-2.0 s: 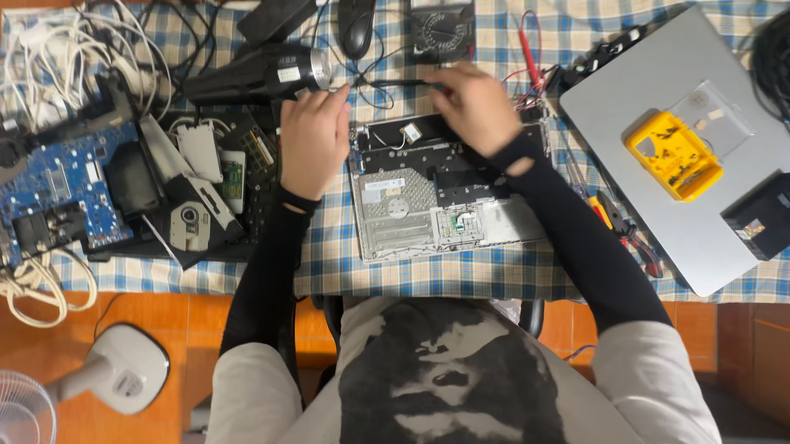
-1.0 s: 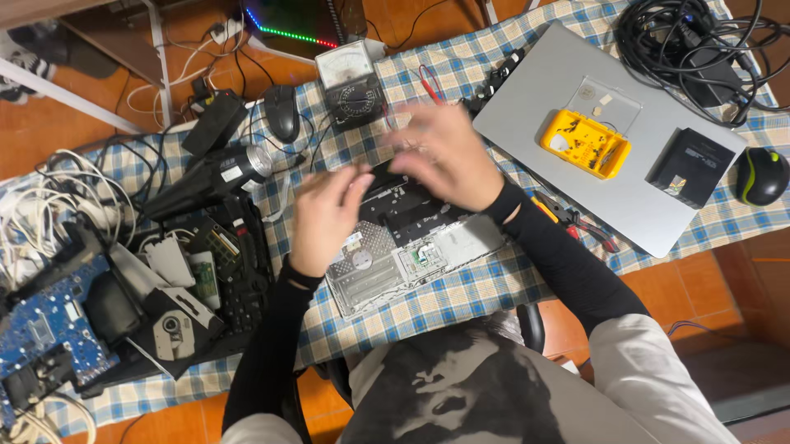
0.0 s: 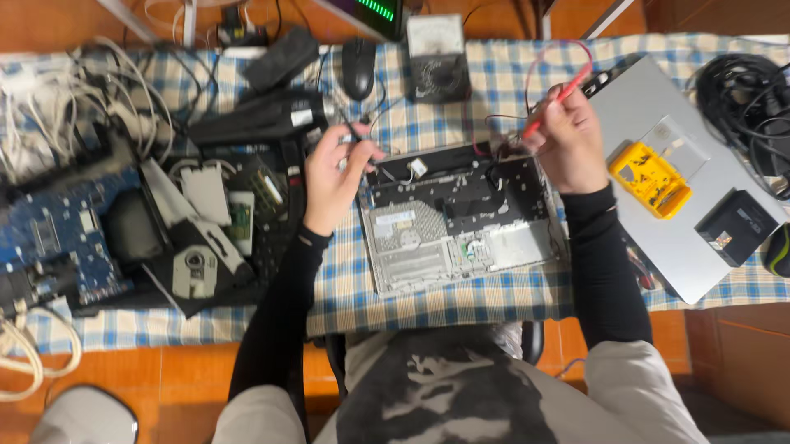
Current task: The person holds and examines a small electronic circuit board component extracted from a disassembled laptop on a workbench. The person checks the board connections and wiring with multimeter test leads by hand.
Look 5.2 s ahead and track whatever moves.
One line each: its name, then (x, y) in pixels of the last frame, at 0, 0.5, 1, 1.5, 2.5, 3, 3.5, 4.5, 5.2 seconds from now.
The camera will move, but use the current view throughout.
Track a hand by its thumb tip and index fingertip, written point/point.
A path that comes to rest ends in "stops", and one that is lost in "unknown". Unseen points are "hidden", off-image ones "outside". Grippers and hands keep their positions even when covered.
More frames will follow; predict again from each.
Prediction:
black multimeter test probe: (353, 132) (351, 152) (359, 163) (360, 164) (361, 168) (360, 167) (364, 172) (357, 167) (365, 173)
red multimeter test probe: (551, 107) (436, 190) (408, 215) (413, 215) (411, 216) stops
left hand: (368, 146)/(366, 132) (366, 166)/(365, 162) (372, 181)/(364, 181) (371, 184)/(362, 184) (375, 187)/(364, 186) (373, 185)/(364, 183) (378, 191)/(367, 188) (370, 182)/(362, 178) (378, 190)/(367, 188)
right hand: (548, 104)/(544, 105) (424, 199)/(421, 189) (397, 219)/(386, 205) (402, 219)/(393, 211) (400, 221)/(391, 212) stops

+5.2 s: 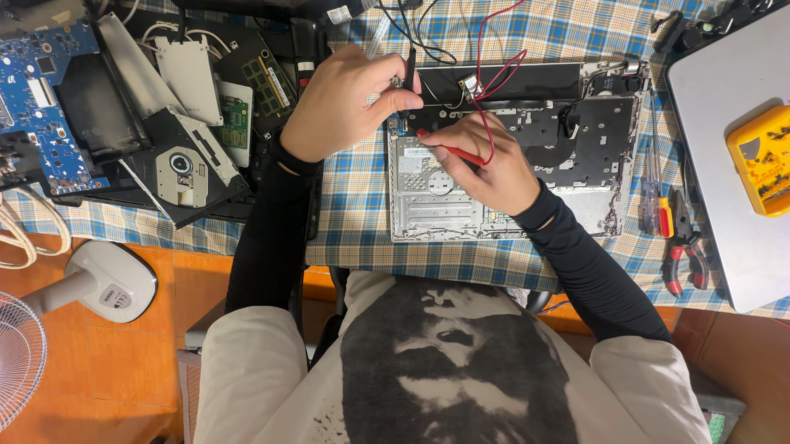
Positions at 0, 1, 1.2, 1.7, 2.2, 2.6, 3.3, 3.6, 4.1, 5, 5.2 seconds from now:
black multimeter test probe: (410, 70) (409, 74) (409, 74) (407, 74) (404, 71) (396, 56) (404, 67) (405, 69) (406, 69) (402, 77) (400, 78)
left hand: (424, 102)/(407, 93) (421, 105)/(408, 96) (421, 104)/(408, 95) (420, 104)/(405, 95) (418, 101)/(404, 94) (418, 86)/(404, 75) (417, 98)/(401, 89) (419, 100)/(403, 91) stops

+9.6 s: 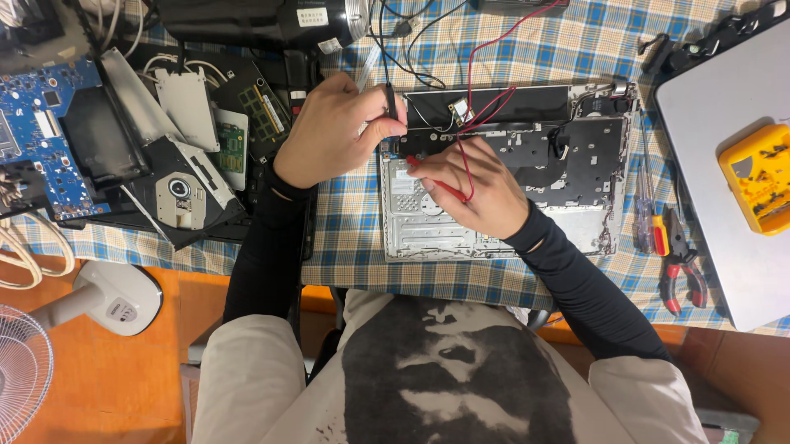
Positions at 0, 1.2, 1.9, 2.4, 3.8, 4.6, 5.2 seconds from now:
black multimeter test probe: (391, 102) (394, 104) (392, 105) (394, 100) (385, 83) (364, 43) (404, 83)
red multimeter test probe: (439, 184) (443, 183) (439, 185) (442, 182) (441, 174) (446, 158) (459, 145)
left hand: (408, 124)/(394, 119) (410, 132)/(397, 127) (409, 127)/(395, 122) (409, 129)/(395, 124) (404, 110)/(394, 104) (383, 56)/(378, 50) (418, 100)/(418, 86)
right hand: (427, 185)/(416, 173) (431, 186)/(422, 173) (428, 187)/(417, 174) (429, 183)/(420, 173) (427, 177)/(416, 161) (434, 162)/(423, 147) (442, 150)/(440, 140)

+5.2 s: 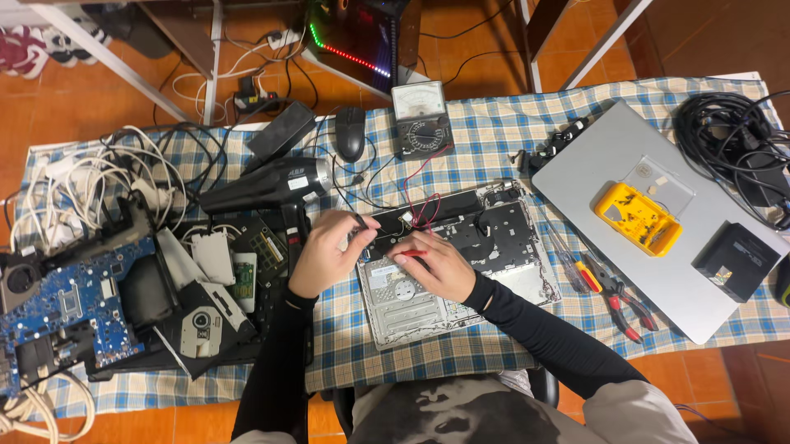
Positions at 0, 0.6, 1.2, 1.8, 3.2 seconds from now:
red multimeter test probe: (409, 254) (392, 246) (397, 239) (391, 241) (377, 238)
right hand: (399, 260)/(396, 255) (394, 261)/(389, 244) (395, 252)/(400, 241) (391, 255)/(396, 244) (382, 255)/(385, 243)

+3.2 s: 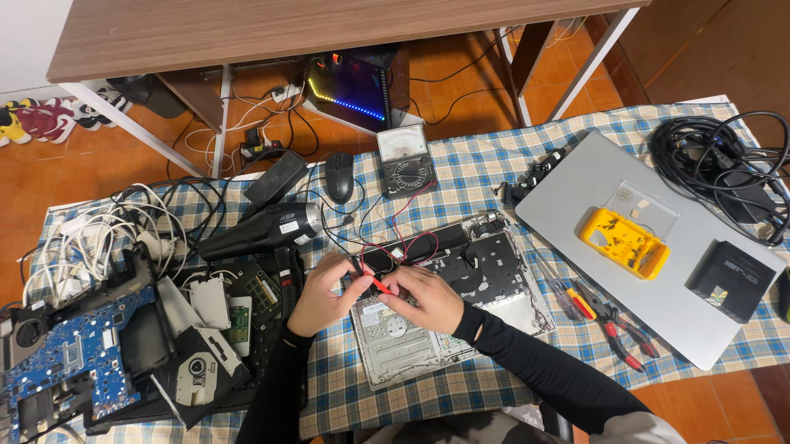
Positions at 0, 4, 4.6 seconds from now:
black multimeter test probe: (357, 265) (338, 267) (341, 265)
left hand: (370, 280)/(365, 274) (354, 280)/(349, 282) (356, 280)/(352, 281)

